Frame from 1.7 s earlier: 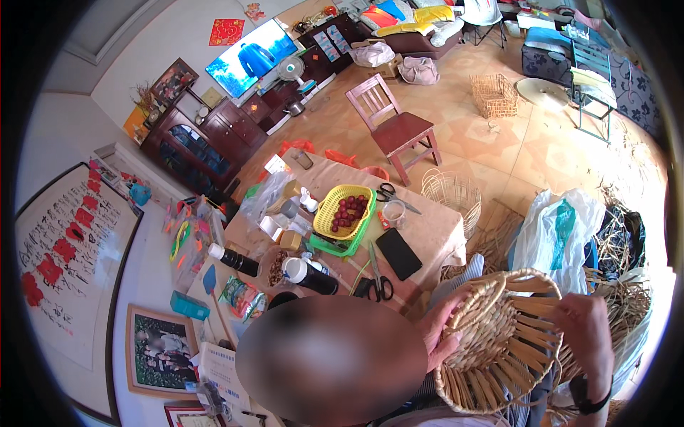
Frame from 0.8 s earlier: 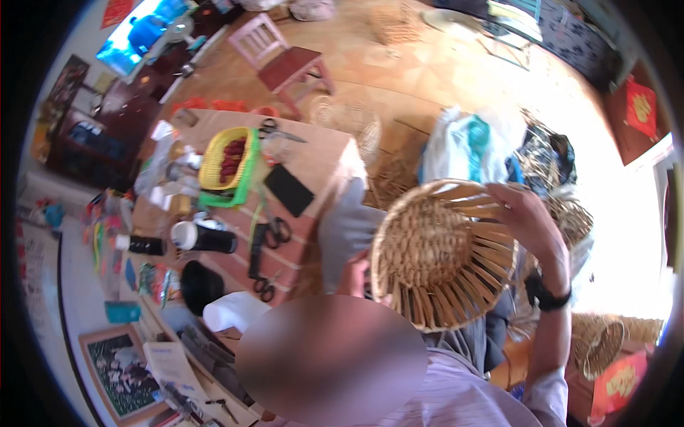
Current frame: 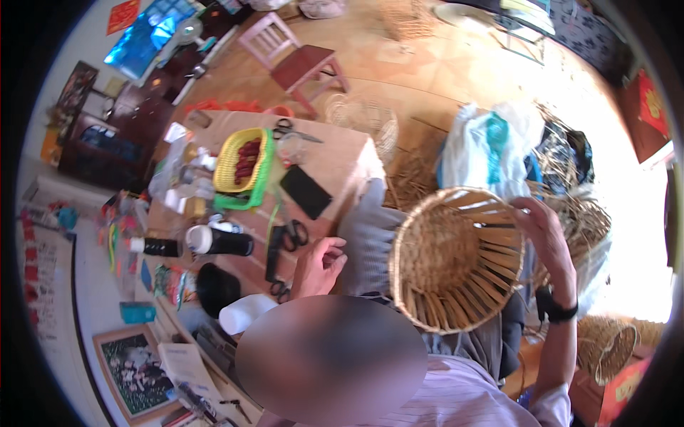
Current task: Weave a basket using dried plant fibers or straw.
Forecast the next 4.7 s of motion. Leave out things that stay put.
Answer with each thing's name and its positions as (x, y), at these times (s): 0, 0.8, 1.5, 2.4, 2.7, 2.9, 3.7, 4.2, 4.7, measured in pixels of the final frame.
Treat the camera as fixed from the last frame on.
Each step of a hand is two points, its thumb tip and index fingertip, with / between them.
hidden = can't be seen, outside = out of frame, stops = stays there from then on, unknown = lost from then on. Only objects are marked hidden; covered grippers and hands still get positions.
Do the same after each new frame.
round woven straw basket with handles: (457, 259) (462, 256) (456, 264) (441, 257) (443, 256) (439, 258) (433, 275) (441, 275) (440, 278)
large black-handled scissors: (291, 225) (291, 221) (284, 248) (532, 289) (503, 305) (514, 315) (522, 318) (526, 333) (523, 340)
left hand: (347, 266)/(344, 245) (308, 246)/(302, 241) (310, 256)/(298, 258) (400, 324)/(399, 320) (412, 329)/(415, 324) (406, 321)/(408, 320) (431, 371)/(437, 362) (447, 373)/(448, 357) (443, 374)/(473, 355)
right hand: (517, 215)/(514, 206) (539, 242)/(536, 242) (495, 271)/(496, 264) (515, 317)/(516, 300) (484, 321)/(491, 304) (493, 327)/(500, 310) (516, 345)/(520, 316) (518, 362)/(526, 330) (513, 367)/(518, 342)

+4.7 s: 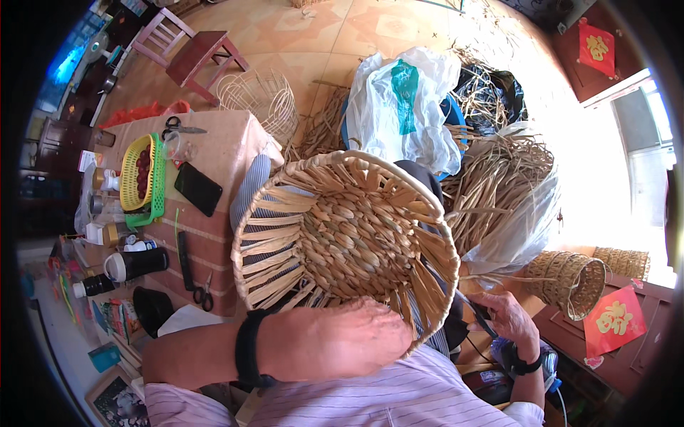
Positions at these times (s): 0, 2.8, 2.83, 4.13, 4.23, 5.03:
large black-handled scissors: (470, 303) (474, 311) (474, 311) (464, 273) (464, 276) (481, 283)
left hand: (375, 360)/(405, 335) (401, 268)/(407, 257) (396, 264)/(402, 256) (393, 248)/(394, 240) (393, 246)/(393, 240) (307, 212)/(304, 197)
right hand: (467, 330)/(468, 301) (475, 324)/(472, 299) (476, 324)/(473, 299) (472, 278)/(459, 252) (472, 279)/(459, 252) (490, 287)/(478, 265)

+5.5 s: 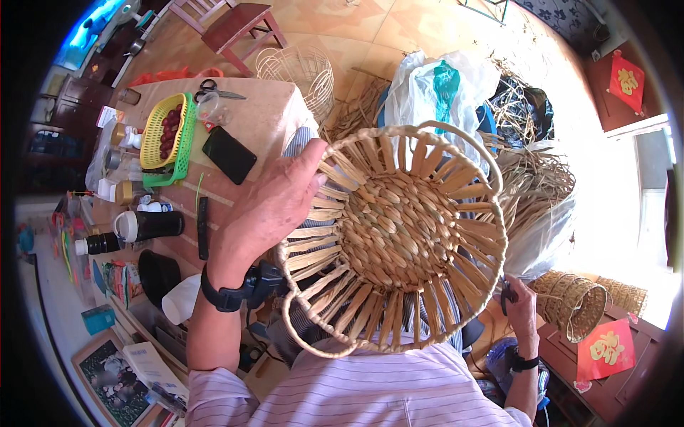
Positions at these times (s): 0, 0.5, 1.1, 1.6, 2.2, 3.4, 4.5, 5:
round woven straw basket with handles: (391, 239) (395, 237) (400, 222) (383, 214) (380, 215) stops
large black-handled scissors: (506, 290) (529, 256) (436, 241) (403, 219) (404, 202) (403, 200) (408, 203) (402, 203)
left hand: (316, 183)/(314, 145) (348, 150)/(359, 125) (370, 150)/(368, 132) (347, 174)/(353, 144) (356, 132)/(366, 137) (340, 128)/(359, 146) (332, 130)/(357, 153) (329, 128)/(357, 152)
right hand: (503, 299)/(503, 279) (516, 270)/(523, 248) (442, 277)/(450, 244) (422, 237)/(428, 218) (421, 227)/(422, 206) (418, 226)/(421, 211) (431, 229)/(433, 209) (421, 231)/(424, 209)

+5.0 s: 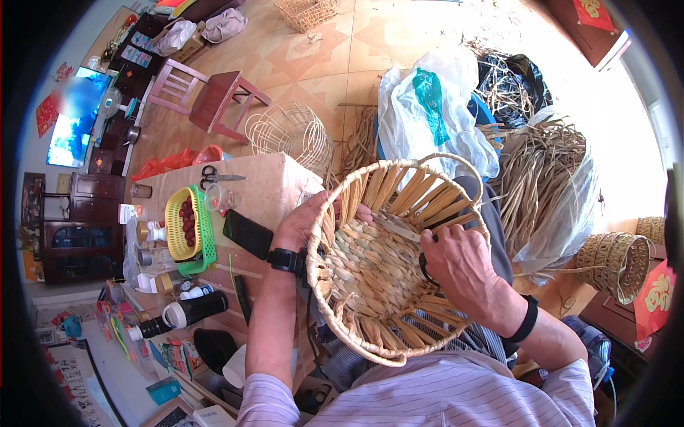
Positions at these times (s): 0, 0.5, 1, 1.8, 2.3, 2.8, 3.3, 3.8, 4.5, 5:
round woven straw basket with handles: (393, 256) (394, 257) (395, 259) (407, 275) (413, 284) stops
large black-handled scissors: (415, 237) (412, 239) (431, 269) (411, 300) (410, 301) (407, 307) stops
left hand: (325, 189)/(359, 200) (325, 191)/(358, 201) (328, 184)/(333, 177) (352, 266)/(352, 218) (337, 280)/(353, 256) (338, 287)/(344, 249) (335, 273)/(342, 239) (335, 273)/(344, 249) (334, 275)/(350, 246) (330, 275)/(342, 247)
right hand: (440, 258)/(437, 237) (438, 259)/(434, 238) (453, 294)/(455, 276) (442, 325)/(426, 298) (441, 328)/(419, 300) (440, 337)/(419, 306) (441, 330)/(421, 300) (440, 331)/(420, 301) stops

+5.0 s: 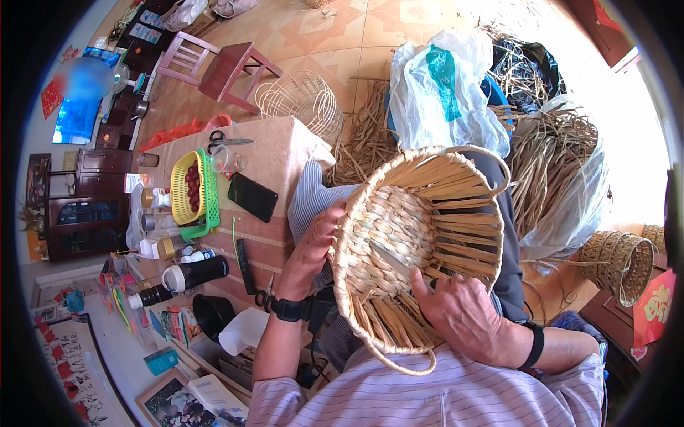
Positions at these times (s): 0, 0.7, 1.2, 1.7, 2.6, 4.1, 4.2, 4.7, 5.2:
large black-handled scissors: (408, 273) (412, 276) (409, 276) (397, 274) (399, 256) (447, 256) stops
left hand: (335, 237)/(349, 210) (326, 236)/(340, 207) (335, 236)/(342, 206) (348, 236)/(349, 211) (325, 224)/(338, 208) (323, 230)/(337, 206) (319, 227)/(333, 206) (332, 240)/(337, 209) (323, 227)/(339, 205)
right hand: (440, 303)/(420, 273) (439, 305)/(424, 272) (439, 309)/(422, 275) (425, 306)/(411, 272) (428, 278)/(408, 252) (475, 285)/(465, 254) stops

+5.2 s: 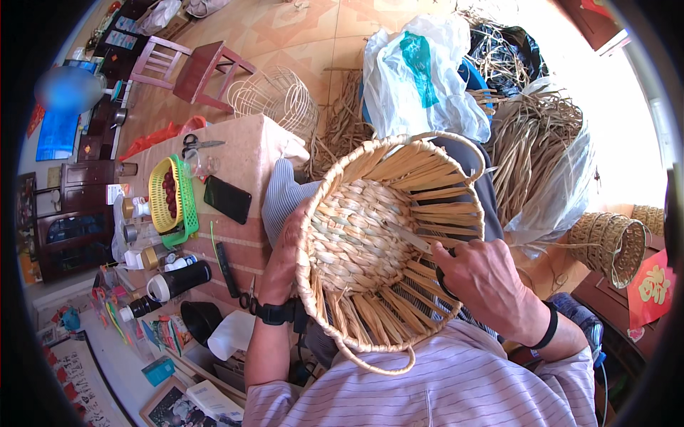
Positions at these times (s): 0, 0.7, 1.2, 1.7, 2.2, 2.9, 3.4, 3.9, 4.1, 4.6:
large black-handled scissors: (426, 248) (433, 247) (424, 253) (429, 239) (413, 220) (406, 222) (406, 211) (409, 219) stops
right hand: (458, 276)/(444, 247) (464, 277)/(448, 249) (454, 282)/(436, 252) (453, 267)/(444, 236) (441, 252)/(428, 222) (435, 253)/(420, 221) (437, 235)/(421, 206) (438, 245)/(423, 214) stops

